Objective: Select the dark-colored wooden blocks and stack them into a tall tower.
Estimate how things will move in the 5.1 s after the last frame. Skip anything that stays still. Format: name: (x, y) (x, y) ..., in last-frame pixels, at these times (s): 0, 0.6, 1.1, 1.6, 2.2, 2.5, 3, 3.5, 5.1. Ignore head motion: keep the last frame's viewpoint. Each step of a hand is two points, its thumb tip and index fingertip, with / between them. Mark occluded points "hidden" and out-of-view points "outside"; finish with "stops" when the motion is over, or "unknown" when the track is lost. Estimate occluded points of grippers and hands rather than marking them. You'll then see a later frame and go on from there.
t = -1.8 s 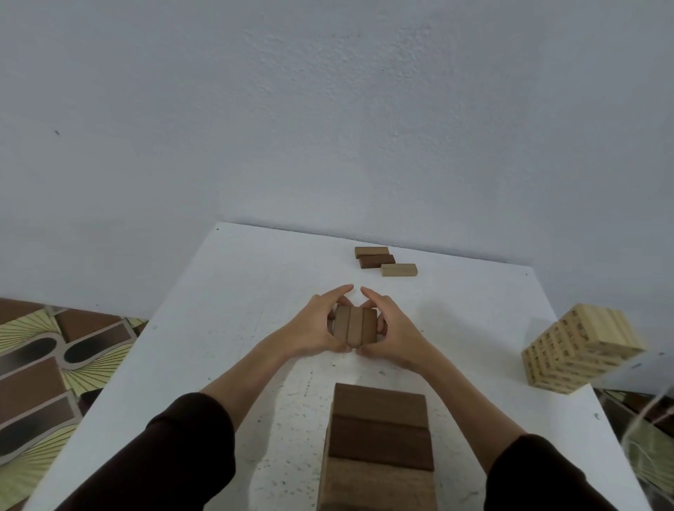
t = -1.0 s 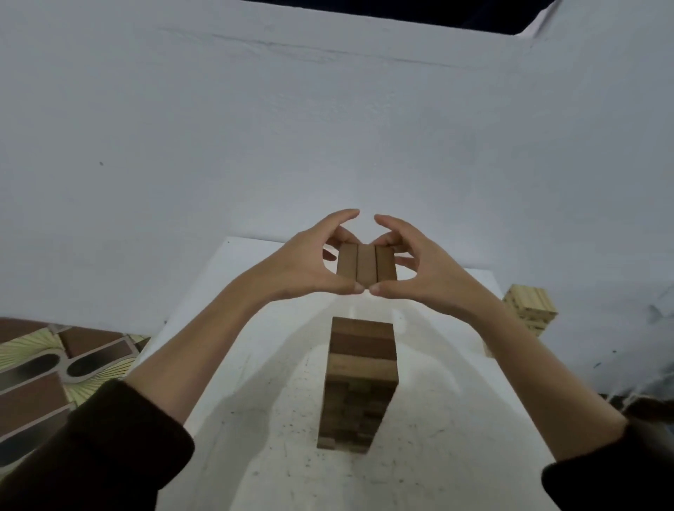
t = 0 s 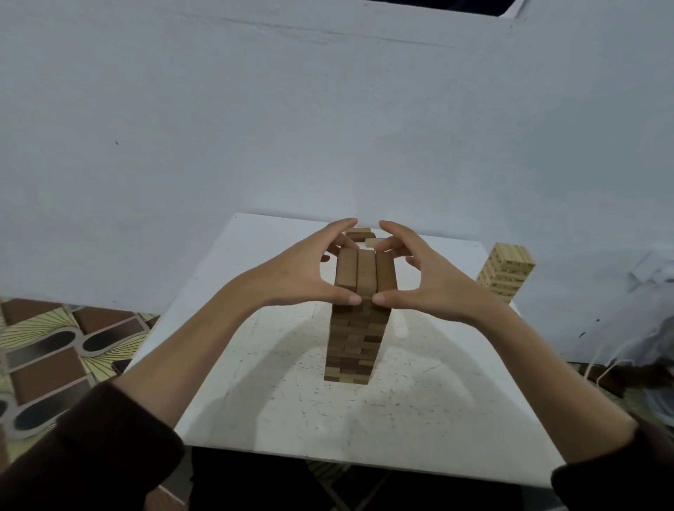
left hand: (362, 296)/(359, 218) (365, 301)/(358, 221) (364, 300)/(350, 219) (350, 228)/(337, 225) (319, 242)/(342, 243) (336, 249)/(343, 246) (366, 303)/(340, 221) (370, 301)/(347, 222) unknown
right hand: (369, 296)/(376, 225) (370, 301)/(376, 228) (366, 299)/(371, 228) (397, 242)/(393, 229) (408, 254)/(357, 255) (401, 256)/(373, 252) (367, 307)/(386, 233) (363, 301)/(379, 234) (422, 247)/(403, 238)

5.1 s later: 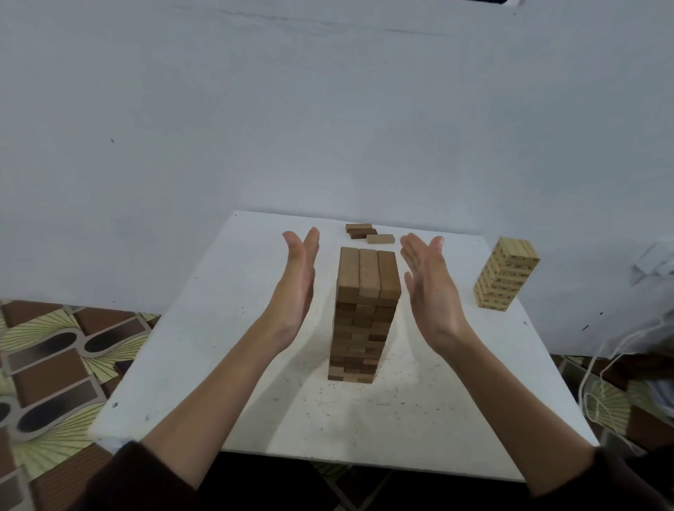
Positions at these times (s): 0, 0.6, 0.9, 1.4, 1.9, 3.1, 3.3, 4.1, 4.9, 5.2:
three wooden blocks, brown, dark and tan: (365, 233) (365, 233) (365, 231) (363, 244) (354, 276) (356, 279) (355, 279) (355, 278) (373, 201) (377, 235)
right hand: (426, 240)/(406, 232) (395, 243)/(385, 231) (387, 244)/(384, 229) (361, 255)/(373, 229) (349, 294)/(365, 256) (360, 293)/(368, 256) (360, 293)/(367, 255) (363, 293)/(364, 256) (381, 218)/(389, 170) (387, 260)/(390, 198)

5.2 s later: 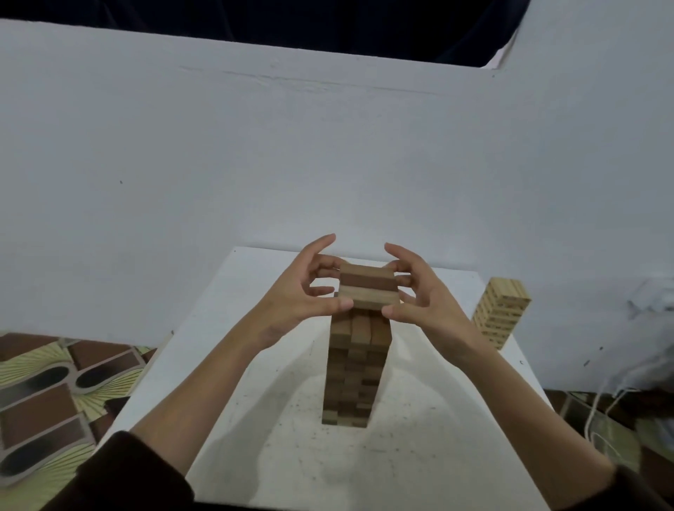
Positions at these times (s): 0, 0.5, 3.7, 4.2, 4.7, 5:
three wooden blocks, brown, dark and tan: (369, 286) (366, 305) stops
left hand: (351, 304)/(338, 239) (353, 325)/(342, 261) unknown
right hand: (378, 311)/(380, 250) (375, 332)/(373, 267) (394, 313)/(381, 298) (368, 344)/(382, 268) (361, 337)/(374, 267) (361, 338)/(375, 267)

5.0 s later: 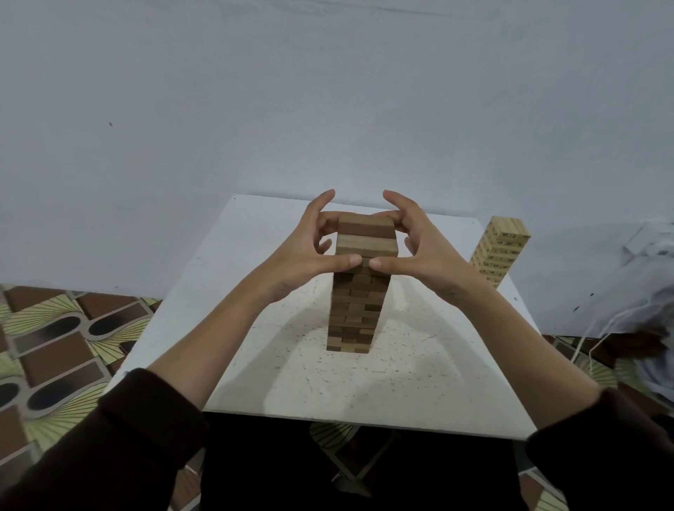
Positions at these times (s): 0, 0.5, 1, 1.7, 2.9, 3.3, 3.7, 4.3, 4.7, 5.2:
left hand: (367, 259)/(337, 194) (360, 220)/(337, 195) (321, 213)/(344, 210) (362, 272)/(329, 207) (358, 279)/(334, 206) (357, 281)/(334, 210) (357, 282)/(334, 209) (354, 292)/(333, 218) (359, 293)/(332, 219) (355, 297)/(331, 224)
right hand: (366, 260)/(379, 196) (368, 236)/(386, 198) (403, 219)/(353, 224) (365, 279)/(381, 215) (364, 282)/(377, 217) (362, 284)/(375, 221) (362, 284)/(375, 220) (362, 292)/(373, 229) (361, 294)/(373, 231) (361, 298)/(371, 232)

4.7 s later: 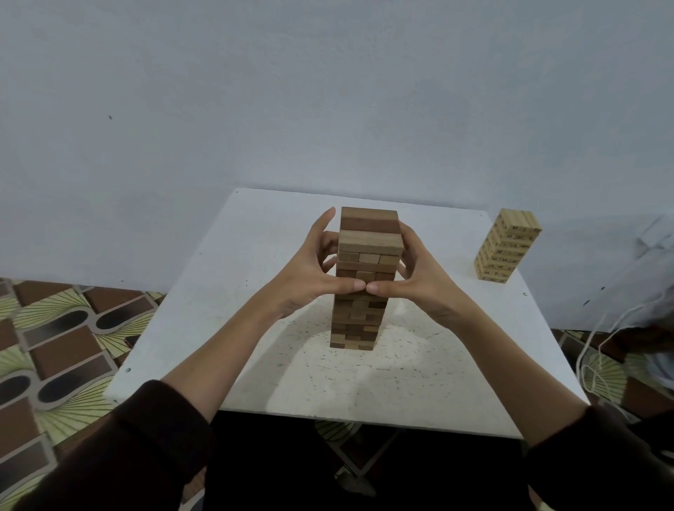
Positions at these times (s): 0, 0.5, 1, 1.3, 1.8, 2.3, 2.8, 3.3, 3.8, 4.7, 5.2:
left hand: (363, 290)/(335, 213) (359, 294)/(334, 218) (357, 294)/(331, 223) (359, 300)/(333, 224) (359, 302)/(333, 228) (356, 307)/(334, 235) (355, 307)/(332, 238) (355, 313)/(334, 246) (355, 313)/(334, 251) (356, 313)/(335, 251) (357, 319)/(336, 257)
right hand: (365, 291)/(378, 225) (365, 295)/(375, 226) (365, 295)/(374, 232) (360, 300)/(374, 238) (360, 299)/(374, 239) (358, 306)/(372, 247) (358, 306)/(371, 250) (358, 315)/(371, 258) (358, 314)/(367, 258) (358, 309)/(369, 250) (358, 321)/(370, 262)

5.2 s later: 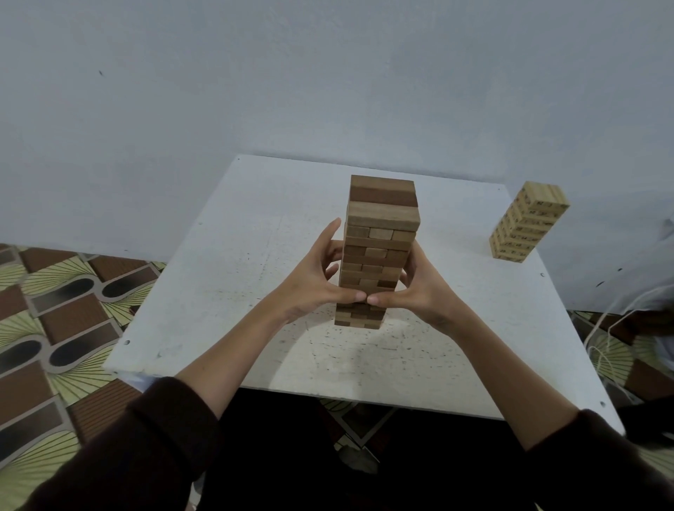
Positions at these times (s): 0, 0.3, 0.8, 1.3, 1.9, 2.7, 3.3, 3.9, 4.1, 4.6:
left hand: (363, 298)/(343, 231) (361, 299)/(342, 233) (363, 301)/(343, 234) (362, 303)/(344, 238) (364, 311)/(345, 242) (362, 311)/(344, 247) (359, 313)/(342, 249) (359, 315)/(342, 251) (359, 316)/(343, 251) (357, 322)/(342, 259)
right hand: (365, 300)/(380, 237) (366, 300)/(379, 239) (363, 303)/(376, 238) (361, 307)/(375, 242) (361, 310)/(374, 249) (360, 310)/(373, 250) (359, 311)/(375, 249) (360, 315)/(374, 254) (359, 315)/(372, 253) (357, 320)/(372, 258)

